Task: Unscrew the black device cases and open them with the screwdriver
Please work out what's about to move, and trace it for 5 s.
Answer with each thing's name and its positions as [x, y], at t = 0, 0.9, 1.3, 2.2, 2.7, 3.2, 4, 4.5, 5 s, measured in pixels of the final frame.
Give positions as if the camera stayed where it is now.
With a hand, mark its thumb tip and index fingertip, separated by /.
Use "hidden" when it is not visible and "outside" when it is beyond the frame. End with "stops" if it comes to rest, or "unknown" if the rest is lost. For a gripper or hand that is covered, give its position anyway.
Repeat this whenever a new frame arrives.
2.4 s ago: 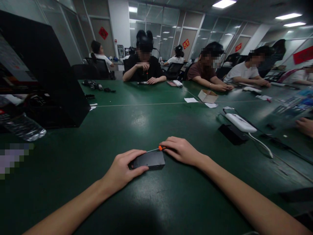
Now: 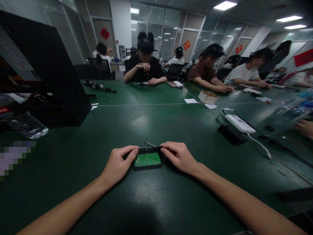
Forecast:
black device case with circuit board: [148, 161] [148, 161] [148, 161] [143, 164] [195, 175] [220, 171] [266, 164] stops
black case lid: [149, 149] [149, 150] [147, 150] [135, 143] [134, 145] [144, 155] [210, 151] [261, 157] [267, 155]
left hand: [138, 149]/[142, 150] [138, 149]/[141, 155] [138, 148]/[141, 156] [129, 138]/[129, 138] [130, 140]/[130, 139] [138, 147]/[140, 146] [147, 169]/[154, 162] [149, 168]/[154, 167] [149, 168]/[153, 169]
right hand: [162, 150]/[158, 151] [162, 151]/[159, 152] [162, 150]/[159, 151] [149, 176]/[143, 158] [205, 186]/[196, 170] unknown

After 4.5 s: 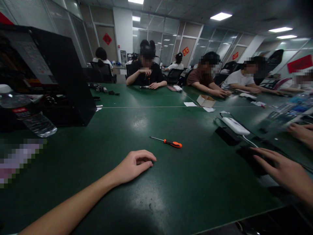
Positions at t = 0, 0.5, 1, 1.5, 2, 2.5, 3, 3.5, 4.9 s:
orange and black screwdriver: [167, 142] [167, 142] [167, 142] [167, 142] [167, 142] [167, 142] [160, 138] [175, 127] [169, 129]
black device case with circuit board: [228, 137] [228, 137] [228, 137] [228, 137] [226, 137] [192, 144] [154, 159] [157, 155] [160, 150]
black case lid: [229, 133] [229, 133] [229, 133] [229, 133] [227, 132] [193, 138] [153, 154] [156, 150] [160, 146]
left hand: [153, 164]/[157, 163] [153, 163]/[157, 164] [153, 163]/[157, 164] [153, 163]/[157, 164] [152, 162]/[155, 163] [151, 158]/[153, 149] [153, 162]/[154, 151] [156, 157]/[156, 149] [159, 152]/[161, 144]
right hand: [255, 157]/[251, 151] [258, 149]/[255, 148] [248, 143]/[248, 148] [246, 143]/[244, 145] [224, 135]/[229, 138] [200, 147]/[203, 147] [163, 155]/[160, 144] [175, 126]/[176, 117] [180, 103]/[176, 114]

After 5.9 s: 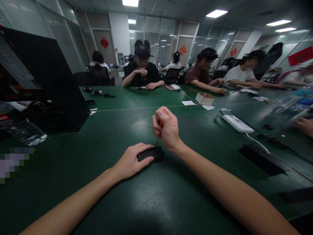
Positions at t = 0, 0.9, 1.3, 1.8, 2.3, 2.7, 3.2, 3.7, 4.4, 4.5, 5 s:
orange and black screwdriver: [160, 129] [164, 129] [156, 132] [151, 135] [156, 133] [162, 130] [162, 129] [163, 129] [149, 138] [145, 144] [148, 139]
left hand: [153, 158]/[155, 148] [153, 158]/[156, 148] [153, 158]/[155, 149] [153, 158]/[155, 148] [153, 158]/[155, 148] [154, 158]/[156, 148] [152, 161]/[153, 147] [152, 161]/[152, 150] [150, 161]/[155, 153] [148, 158]/[153, 158] [148, 157]/[153, 158]
right hand: [158, 109]/[160, 119] [167, 106]/[168, 114] [151, 116]/[154, 123] [145, 121]/[140, 124] [155, 115]/[157, 121] [161, 104]/[163, 121] [166, 104]/[161, 120] [163, 103]/[167, 124] [150, 120]/[146, 133] [140, 130]/[144, 138] [145, 120]/[137, 139]

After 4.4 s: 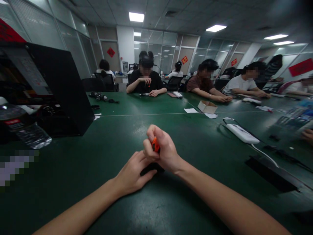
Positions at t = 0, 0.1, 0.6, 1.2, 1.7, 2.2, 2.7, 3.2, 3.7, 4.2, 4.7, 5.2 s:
orange and black screwdriver: [156, 147] [152, 154] [155, 149] [160, 147] [162, 148] [160, 154] [176, 153] [183, 149] [184, 149] [178, 153] [179, 155] [175, 156]
black case lid: [151, 166] [152, 166] [154, 164] [158, 163] [158, 163] [150, 167] [153, 163] stops
left hand: [153, 169]/[159, 162] [151, 166]/[156, 166] [151, 165]/[157, 166] [152, 165]/[157, 167] [152, 165]/[158, 166] [155, 169]/[154, 167] [160, 168]/[158, 158] [160, 168]/[157, 159] [160, 170]/[157, 158] stops
right hand: [156, 130]/[152, 142] [146, 138]/[150, 146] [151, 129]/[143, 147] [155, 125]/[157, 153] [165, 123]/[163, 144] [162, 141]/[155, 151] [174, 139]/[180, 146] [183, 135]/[190, 144] [182, 137]/[188, 146] [172, 146]/[181, 155] [173, 145]/[181, 155] [171, 149]/[179, 155]

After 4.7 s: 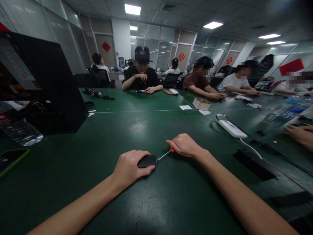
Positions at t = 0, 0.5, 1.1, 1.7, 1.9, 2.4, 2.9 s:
orange and black screwdriver: [172, 150] [168, 151] [162, 149] [162, 149] [163, 148] [155, 151] [153, 152]
left hand: [152, 166]/[150, 155] [152, 166]/[149, 155] [145, 167]/[146, 156] stops
right hand: [166, 141]/[174, 150] [164, 144]/[172, 150] [159, 153]/[163, 150] [163, 149]/[164, 148] [162, 149]/[164, 148] [156, 153]/[158, 152] [155, 154]/[153, 155]

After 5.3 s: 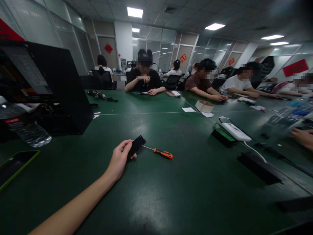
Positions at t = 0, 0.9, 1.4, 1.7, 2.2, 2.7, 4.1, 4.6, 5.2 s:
black device case with circuit board: [259, 170] [259, 170] [259, 170] [259, 170] [259, 170] [259, 170] [259, 170] [259, 170] [215, 181]
black case lid: [261, 164] [261, 164] [261, 164] [261, 164] [261, 164] [261, 164] [261, 164] [261, 164] [217, 175]
black case lid: [136, 146] [138, 147] [142, 158] [145, 160] [177, 144] [224, 130] [220, 130] [226, 137] [226, 141]
left hand: [134, 142]/[136, 143] [137, 144]/[138, 144] [146, 160]/[146, 160] [146, 160]/[148, 161] [148, 161]/[149, 157] [147, 159]/[148, 161] [148, 159]/[149, 164] [148, 161]/[149, 165] [149, 163]/[151, 165]

